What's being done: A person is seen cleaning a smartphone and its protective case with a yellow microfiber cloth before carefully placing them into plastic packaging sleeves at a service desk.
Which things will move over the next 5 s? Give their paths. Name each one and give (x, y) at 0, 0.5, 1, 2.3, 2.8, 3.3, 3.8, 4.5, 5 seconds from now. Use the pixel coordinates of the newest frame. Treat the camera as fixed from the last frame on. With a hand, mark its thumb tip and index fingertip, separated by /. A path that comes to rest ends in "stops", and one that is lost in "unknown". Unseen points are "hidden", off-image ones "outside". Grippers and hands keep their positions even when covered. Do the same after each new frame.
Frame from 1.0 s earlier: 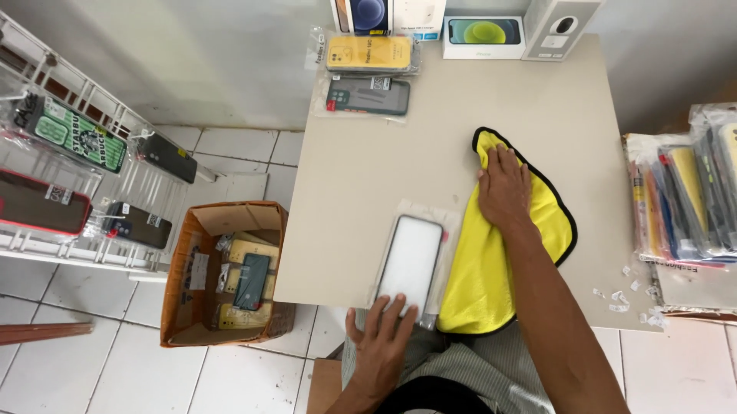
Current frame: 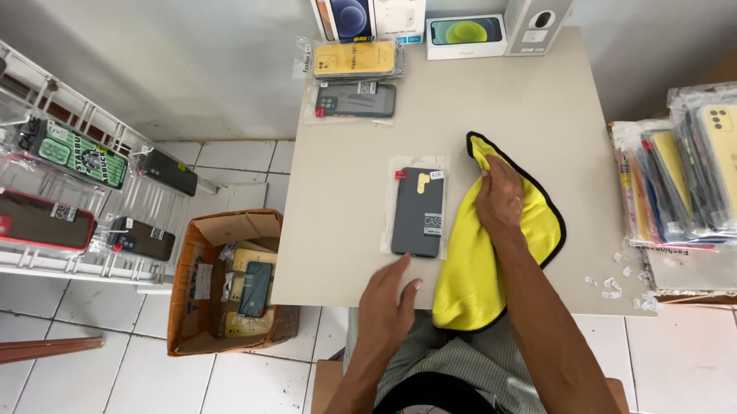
dark gray phone case in clear plastic sleeve: (418, 212) (419, 197) (409, 207) (403, 225) (393, 195) (431, 199) (425, 204) (432, 256) (434, 272)
yellow microfiber cloth: (497, 236) (474, 254) (470, 229) (502, 224) (505, 238) stops
left hand: (416, 283)/(408, 256) (454, 290)/(425, 253) (449, 285)/(425, 237) (386, 277)/(380, 265) (388, 231)/(370, 227) (414, 231)/(407, 224) (407, 224)/(418, 244) (428, 204)/(429, 220) (408, 213)/(424, 222)
right hand: (490, 173)/(487, 155) (412, 257)/(395, 238) (407, 202)/(400, 176) (461, 172)/(468, 158) (459, 200)/(463, 184) (431, 235)/(435, 232) (446, 221)/(439, 231) (429, 230)/(435, 237) (467, 208)/(453, 216)

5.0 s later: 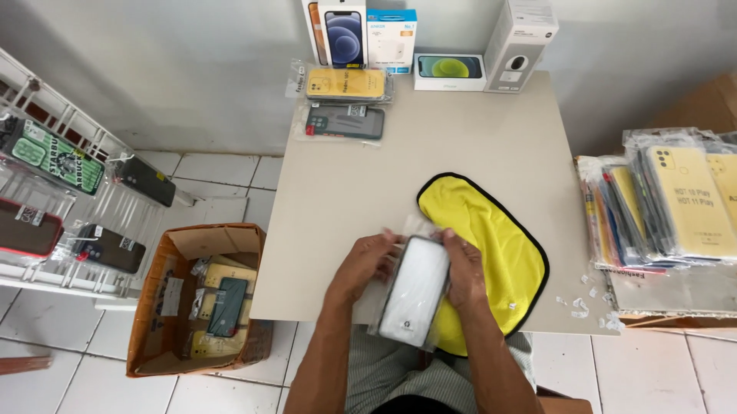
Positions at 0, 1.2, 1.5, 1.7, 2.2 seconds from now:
dark gray phone case in clear plastic sleeve: (415, 290) (370, 196) (357, 171) (356, 160) (331, 171)
left hand: (392, 231)/(406, 241) (338, 212)/(333, 197) (334, 197)/(325, 191) (366, 197)/(356, 185) (307, 169)/(298, 162)
right hand: (447, 229)/(434, 237) (409, 211)/(409, 196) (411, 171)/(418, 160) (368, 178)/(370, 168) (372, 159)/(370, 152)

